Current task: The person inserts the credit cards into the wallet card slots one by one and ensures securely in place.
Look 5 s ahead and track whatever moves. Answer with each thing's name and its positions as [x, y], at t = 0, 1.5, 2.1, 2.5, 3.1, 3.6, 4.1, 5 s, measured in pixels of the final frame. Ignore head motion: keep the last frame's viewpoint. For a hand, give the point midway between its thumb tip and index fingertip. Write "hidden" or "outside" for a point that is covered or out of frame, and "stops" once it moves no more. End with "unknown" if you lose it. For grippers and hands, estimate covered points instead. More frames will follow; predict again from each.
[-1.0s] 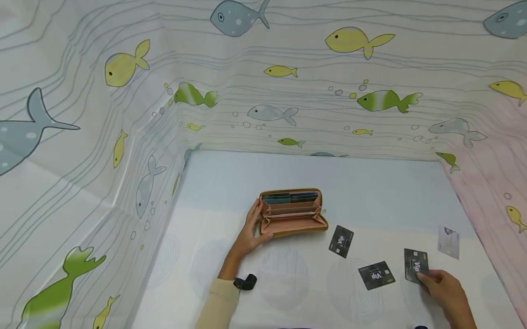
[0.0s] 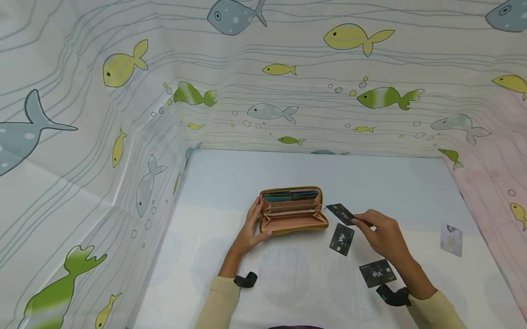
black VIP card: [343, 215] [316, 210] [307, 210] [298, 212] [286, 214] [282, 217] [281, 218] [280, 223]
right hand: [351, 223] [322, 215] [312, 214] [304, 215] [290, 218] [286, 220] [284, 222] [284, 227]

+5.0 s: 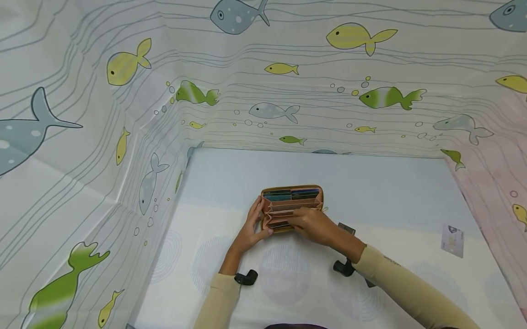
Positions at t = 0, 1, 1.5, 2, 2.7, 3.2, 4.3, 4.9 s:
black VIP card: [346, 229] [346, 229] [346, 229] [346, 229] [346, 229] [346, 229] [345, 240] [343, 242]
right hand: [285, 226] [283, 229] [282, 229] [281, 228] [282, 228] [282, 228] [343, 230] [339, 236]

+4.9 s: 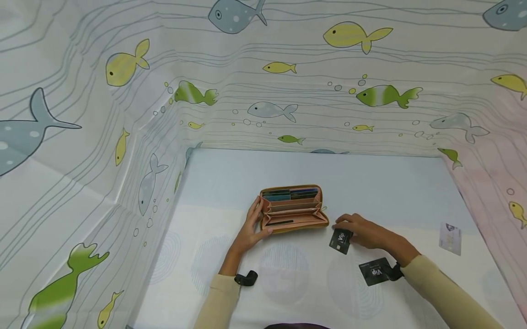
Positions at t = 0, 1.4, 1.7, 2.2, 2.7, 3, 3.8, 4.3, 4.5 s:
black VIP card: [341, 239] [346, 239] [347, 241] [346, 234] [344, 211] [329, 207] [309, 210] [308, 213] [308, 215]
right hand: [338, 236] [346, 232] [344, 236] [348, 232] [350, 212] [334, 209] [314, 210] stops

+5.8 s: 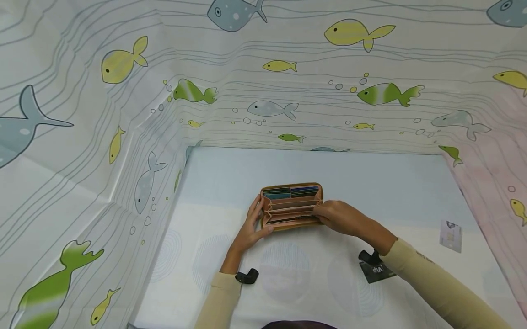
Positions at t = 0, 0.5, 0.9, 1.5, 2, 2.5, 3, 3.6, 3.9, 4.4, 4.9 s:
right hand: [312, 219] [313, 223] [314, 226] [313, 223] [311, 223] [310, 222] [311, 222] [317, 218] [355, 212] [432, 217] [449, 238]

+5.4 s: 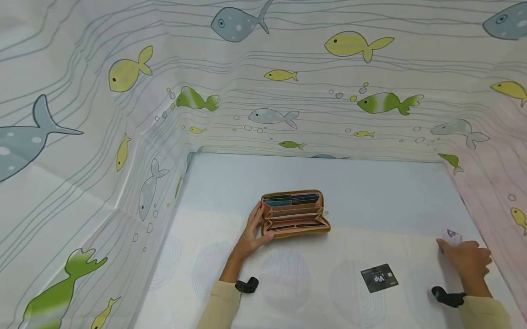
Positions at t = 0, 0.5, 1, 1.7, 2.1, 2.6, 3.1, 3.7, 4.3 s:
pale lilac card: [452, 238] [452, 240] [455, 243] [436, 225] [403, 207] [364, 205] [319, 222] [285, 235] [279, 236]
right hand: [456, 250] [460, 251] [466, 249] [443, 228] [410, 212] [375, 211] [325, 225] [293, 238] [285, 239]

